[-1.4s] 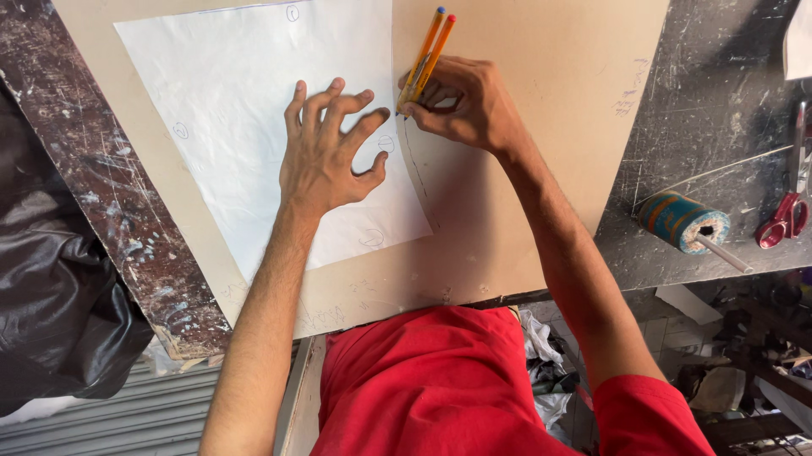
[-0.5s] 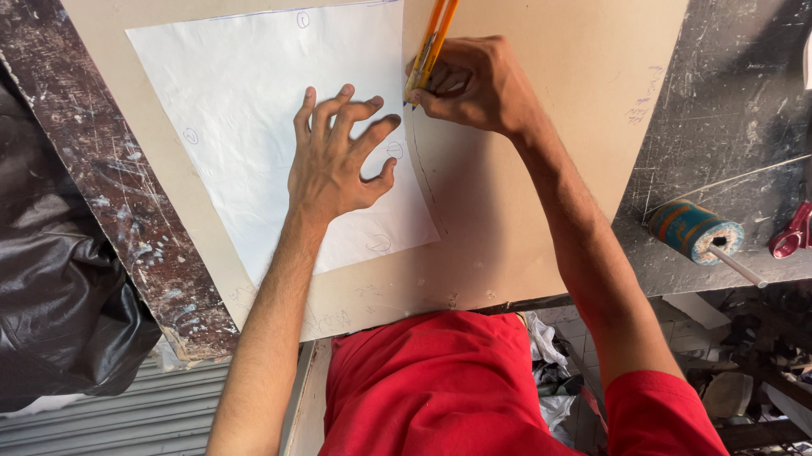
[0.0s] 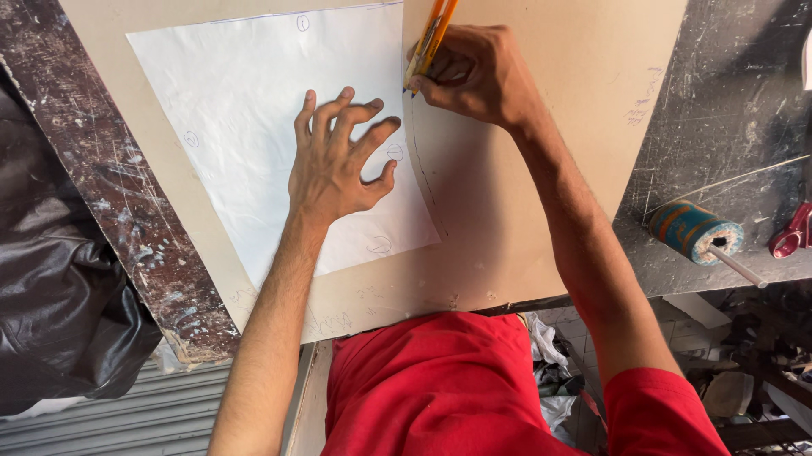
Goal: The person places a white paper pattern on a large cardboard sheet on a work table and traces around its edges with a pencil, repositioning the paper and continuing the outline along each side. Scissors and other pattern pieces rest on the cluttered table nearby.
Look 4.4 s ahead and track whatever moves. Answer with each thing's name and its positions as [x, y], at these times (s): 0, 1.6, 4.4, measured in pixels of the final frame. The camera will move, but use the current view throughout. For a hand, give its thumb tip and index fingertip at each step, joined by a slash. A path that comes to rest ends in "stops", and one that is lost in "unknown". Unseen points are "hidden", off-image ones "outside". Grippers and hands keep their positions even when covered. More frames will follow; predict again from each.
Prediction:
pair of yellow pens taped together: [431, 42] [425, 10] hidden
right hand: [420, 82]/[419, 59] [420, 33]/[427, 10] unknown

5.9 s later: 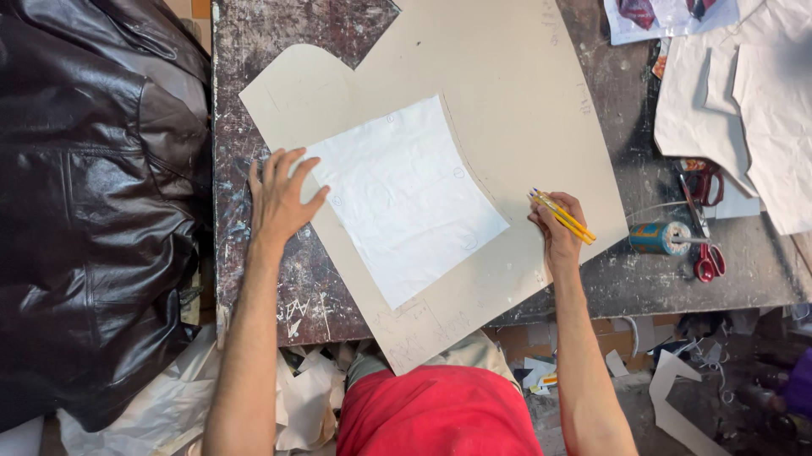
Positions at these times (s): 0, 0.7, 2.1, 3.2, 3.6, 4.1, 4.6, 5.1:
pair of yellow pens taped together: [562, 217] [556, 118] [497, 69] [499, 69] [503, 82] [496, 61] stops
large beige cardboard sheet: [450, 158] [466, 130] [449, 107] stops
white paper pattern: [406, 198] [427, 177] [429, 162] stops
left hand: [334, 187]/[322, 153] [317, 176]/[311, 142] [316, 200]/[328, 173] stops
right hand: [541, 200]/[547, 189] [532, 112]/[539, 101] [472, 75]/[473, 66] [474, 78]/[473, 69] [480, 82]/[491, 66] [470, 66]/[477, 62] stops

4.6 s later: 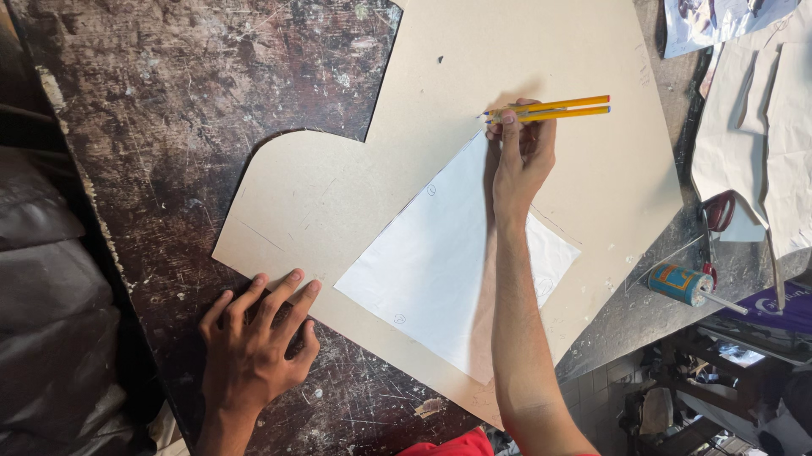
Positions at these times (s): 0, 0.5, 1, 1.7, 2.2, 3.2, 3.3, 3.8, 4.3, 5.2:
pair of yellow pens taped together: [548, 110] [549, 110] [548, 109] [542, 109] [543, 110] [536, 115] [536, 117] [526, 123] [523, 125] [521, 143]
right hand: [510, 113]/[516, 101] [512, 112]/[516, 104] [510, 112]/[515, 104] [505, 114]/[507, 105] [506, 115]/[508, 108] [498, 120]/[503, 113] [496, 122]/[501, 114] [490, 128]/[495, 122] [483, 131]/[489, 128] [486, 146]/[491, 131]

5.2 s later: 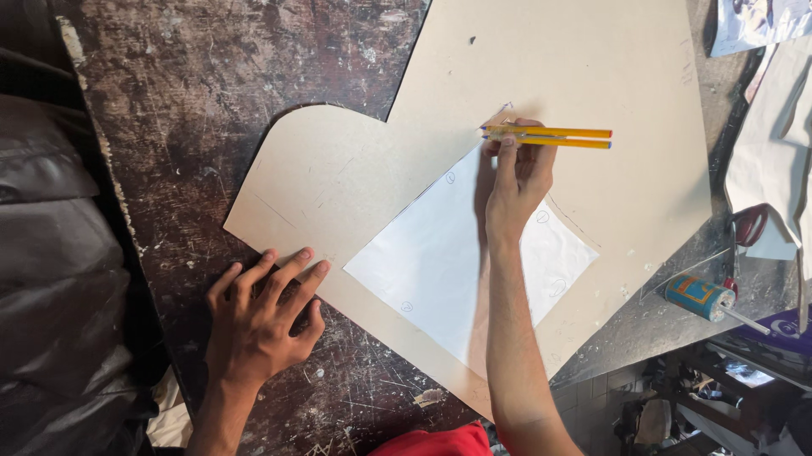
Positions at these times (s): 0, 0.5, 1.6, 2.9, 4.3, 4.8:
pair of yellow pens taped together: [548, 136] [550, 129] [554, 127] [530, 131] [521, 142] [507, 147]
right hand: [511, 136]/[517, 121] [514, 132]/[516, 119] [515, 132]/[517, 114] [491, 142]/[494, 126] [479, 154]/[483, 140] [469, 161]/[474, 146]

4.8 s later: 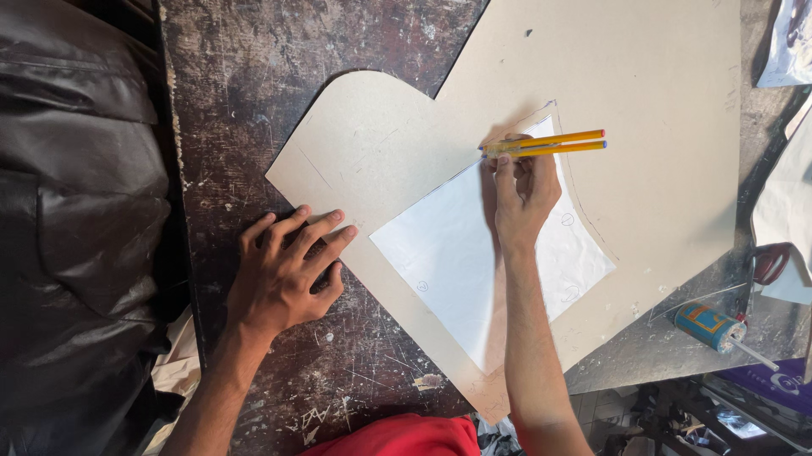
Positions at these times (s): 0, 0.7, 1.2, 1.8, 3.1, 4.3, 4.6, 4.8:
pair of yellow pens taped together: [544, 144] [531, 162] [519, 169] [503, 180] [450, 214] [476, 213] [493, 239] [524, 270]
left hand: [333, 268]/[353, 233] [334, 265]/[353, 229] [337, 266]/[353, 229] [338, 266]/[353, 228] [338, 266]/[353, 228] [340, 261]/[342, 228] [341, 257]/[343, 220] [341, 248]/[339, 199]
right hand: [504, 153]/[511, 139] [496, 163]/[501, 149] [483, 172]/[491, 157] [468, 184]/[478, 166] [416, 217]/[429, 197] [437, 221]/[444, 201] [452, 240]/[461, 219] [487, 268]/[494, 250]

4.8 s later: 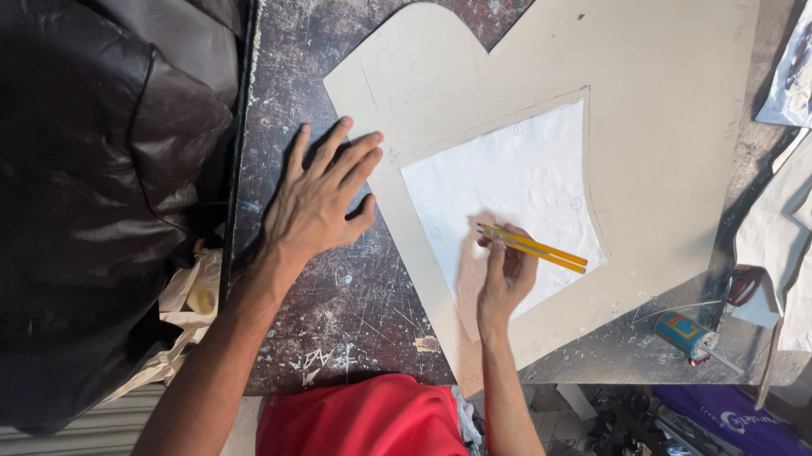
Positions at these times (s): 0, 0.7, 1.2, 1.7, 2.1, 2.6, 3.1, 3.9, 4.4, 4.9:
pair of yellow pens taped together: [533, 248] [526, 309] [516, 293] [550, 323] [526, 311] [447, 224] [430, 223] [433, 221] [433, 219] [425, 225]
left hand: [369, 199]/[376, 152] [356, 200]/[370, 156] [369, 241]/[372, 200] [377, 251]/[370, 215] [378, 253]/[372, 221] [363, 190]/[367, 169] [366, 199]/[372, 176] stops
right hand: [499, 243]/[508, 227] [506, 300]/[510, 287] [499, 292]/[497, 275] [530, 328]/[525, 311] [497, 311]/[502, 293] [417, 212]/[427, 198] [404, 205]/[416, 199] [408, 202]/[418, 198] [409, 203]/[418, 197] [401, 205]/[410, 198]

